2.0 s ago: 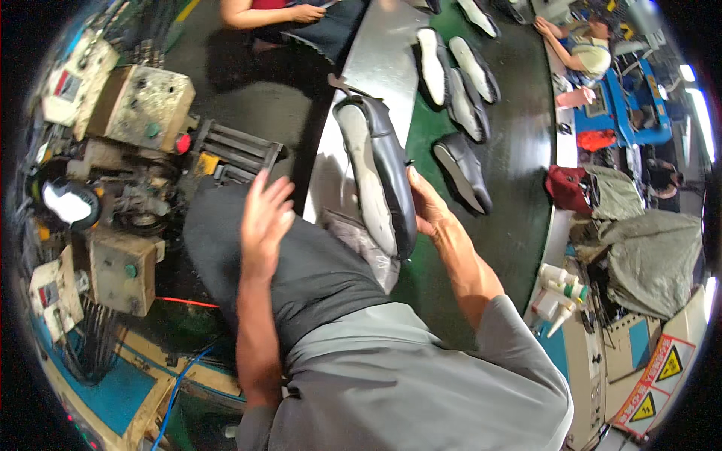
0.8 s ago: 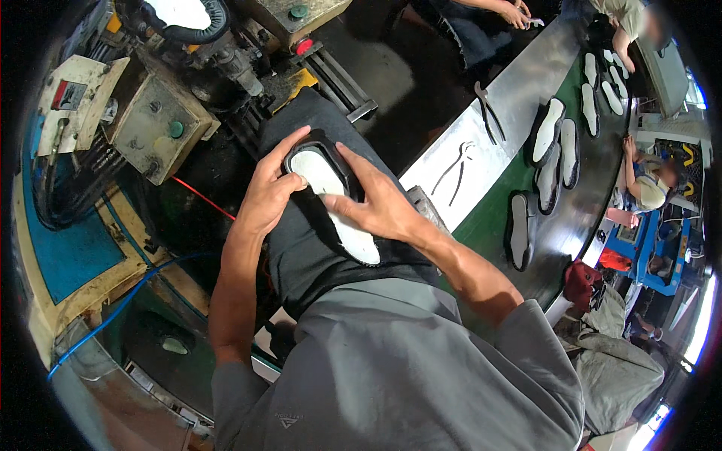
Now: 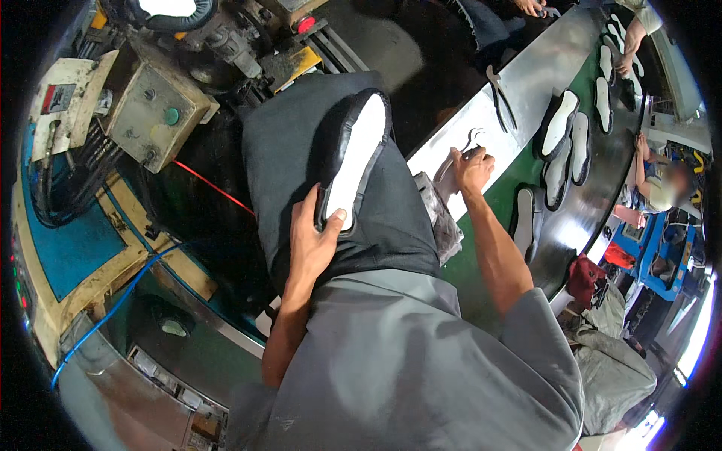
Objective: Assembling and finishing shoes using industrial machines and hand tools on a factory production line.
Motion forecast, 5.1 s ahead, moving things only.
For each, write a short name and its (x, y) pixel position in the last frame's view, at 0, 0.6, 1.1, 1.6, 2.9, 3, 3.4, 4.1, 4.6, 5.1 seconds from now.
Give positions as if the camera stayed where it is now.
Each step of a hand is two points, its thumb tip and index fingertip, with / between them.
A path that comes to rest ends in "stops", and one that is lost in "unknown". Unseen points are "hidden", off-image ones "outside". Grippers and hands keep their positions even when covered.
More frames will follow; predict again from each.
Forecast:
black leather shoe with white insole: (354, 160) (354, 163) (347, 164) (345, 167) (352, 169) (349, 170) (363, 172) (365, 185) (286, 177) (262, 172)
silver lasting pliers: (465, 156) (385, 185) (368, 207) (376, 191) (359, 196) (368, 199) (446, 188) (453, 197) stops
left hand: (341, 214)/(316, 186) (349, 215)/(323, 186) (346, 211)/(327, 185) (331, 204)/(319, 179) (347, 216)/(326, 174) (350, 228)/(330, 174) (335, 219)/(332, 159) (369, 270)/(333, 146) (254, 148)/(253, 135) (232, 151)/(232, 147)
right hand: (456, 150)/(477, 154) (398, 204)/(413, 201) (387, 211)/(400, 200) (390, 204)/(412, 208) (383, 200)/(386, 188) (395, 204)/(395, 195) (441, 200)/(454, 179) (364, 193)/(387, 132) (341, 230)/(300, 204) (324, 222)/(285, 205)

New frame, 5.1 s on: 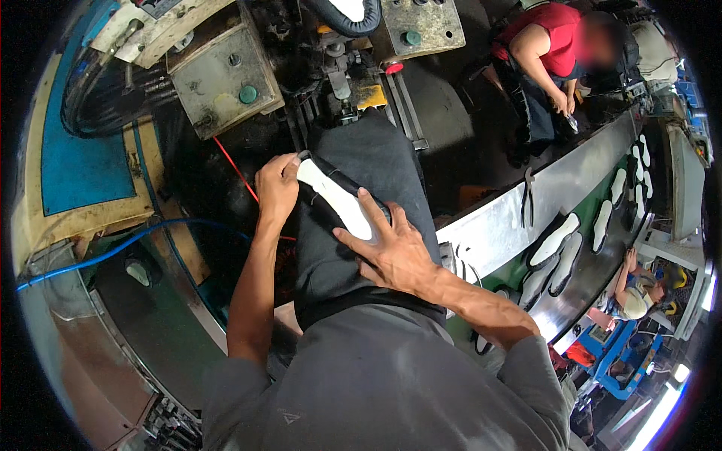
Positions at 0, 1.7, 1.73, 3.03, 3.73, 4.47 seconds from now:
black leather shoe with white insole: (338, 200) outside outside hidden outside outside
black leather shoe with white insole: (346, 10) (265, 198) (266, 198) (319, 149) (394, 209) (382, 214)
silver lasting pliers: (465, 266) (465, 266) (465, 266) (465, 266) (465, 266) (451, 242)
left hand: (296, 160)/(295, 155) (225, 207)/(277, 190) (227, 205)/(279, 189) (293, 139)/(314, 133) (355, 215)/(369, 191) (345, 227)/(361, 209)
right hand: (366, 261)/(339, 234) (296, 35)/outside (297, 37)/outside (292, 15)/outside (438, 205)/(439, 187) (447, 251)/(437, 258)

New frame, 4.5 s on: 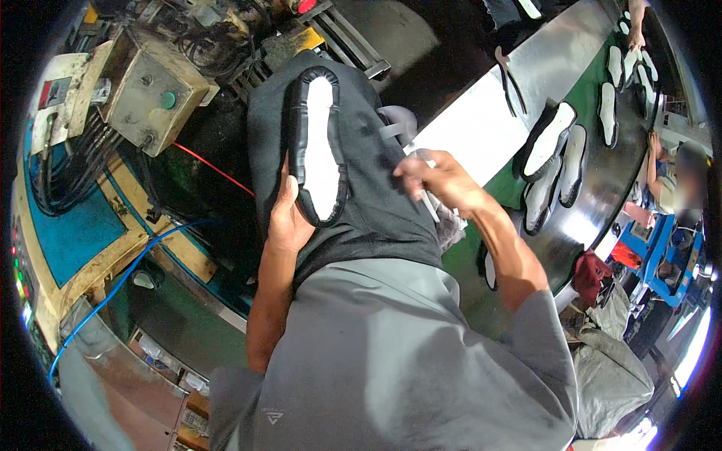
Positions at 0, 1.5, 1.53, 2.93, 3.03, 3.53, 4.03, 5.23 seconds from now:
black leather shoe with white insole: (489, 266) (489, 266) (489, 266) (489, 266) (489, 266) (485, 249) (446, 130) (324, 175)
silver lasting pliers: (411, 152) (327, 197) (332, 215) (469, 156) (467, 127) stops
left hand: (288, 174)/(305, 150) (339, 202)/(307, 157) (339, 204)/(306, 158) (204, 164)/(200, 150) (214, 137)/(210, 119) (313, 124)/(317, 103) (426, 164)/(411, 113) (301, 125)/(292, 90)
right hand: (414, 164)/(409, 176) (353, 209)/(361, 195) (347, 221)/(354, 204) (467, 155)/(482, 152) (480, 170)/(495, 165) (468, 273)/(498, 261) (428, 168)/(436, 132) (304, 150)/(313, 88)

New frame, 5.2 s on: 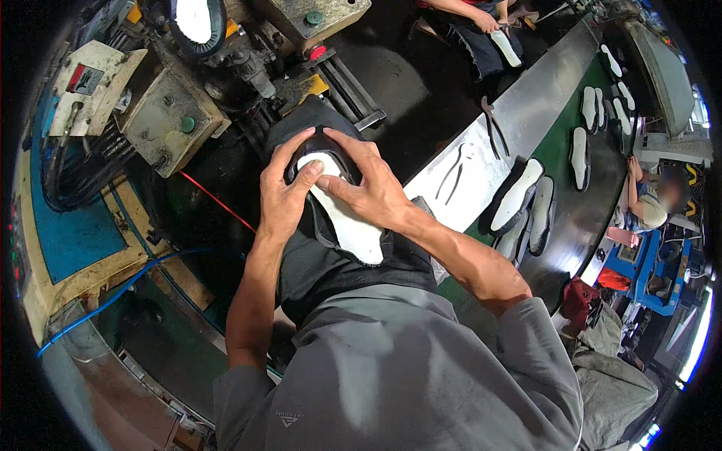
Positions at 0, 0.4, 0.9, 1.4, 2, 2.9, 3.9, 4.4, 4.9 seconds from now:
black leather shoe with white insole: (196, 20) (196, 20) (196, 20) (196, 20) (196, 20) (196, 20) (141, 79) (210, 185) (236, 180)
black leather shoe with white insole: (342, 205) (339, 197) (351, 199) (363, 199) (361, 198) (355, 178) outside outside (203, 11)
left hand: (320, 162)/(312, 132) (316, 165)/(317, 135) (338, 151)/(338, 130) (332, 164)/(329, 143) (338, 161)/(333, 145) (310, 134)/(313, 123) (112, 134)/(165, 89) (191, 212)/(203, 184) (220, 207)/(228, 176)
right hand: (321, 185)/(330, 131) (352, 174)/(346, 124) (332, 175)/(338, 126) (346, 164)/(344, 131) (349, 163)/(348, 133) (377, 249)/(357, 219) (226, 58)/(202, 18) (201, 55)/(185, 22) (177, 13)/outside

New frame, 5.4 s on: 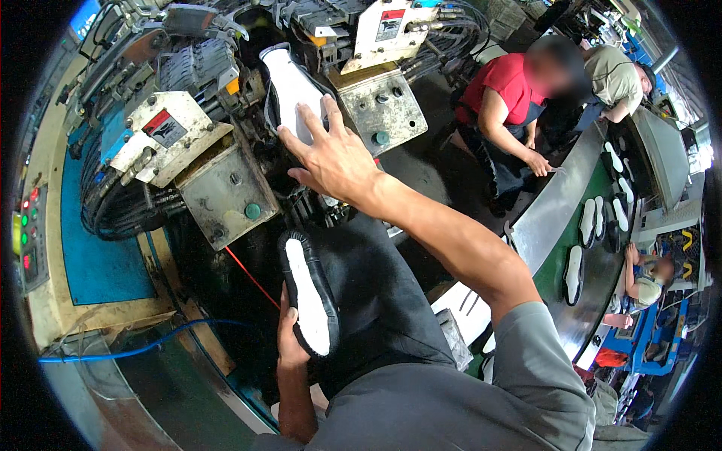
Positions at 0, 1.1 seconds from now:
black leather shoe with white insole: (308, 293) (345, 261)
black leather shoe with white insole: (296, 99) (261, 37)
left hand: (294, 310)/(295, 278) (330, 273)/(328, 250)
right hand: (295, 170)/(283, 128) (247, 90)/(241, 55)

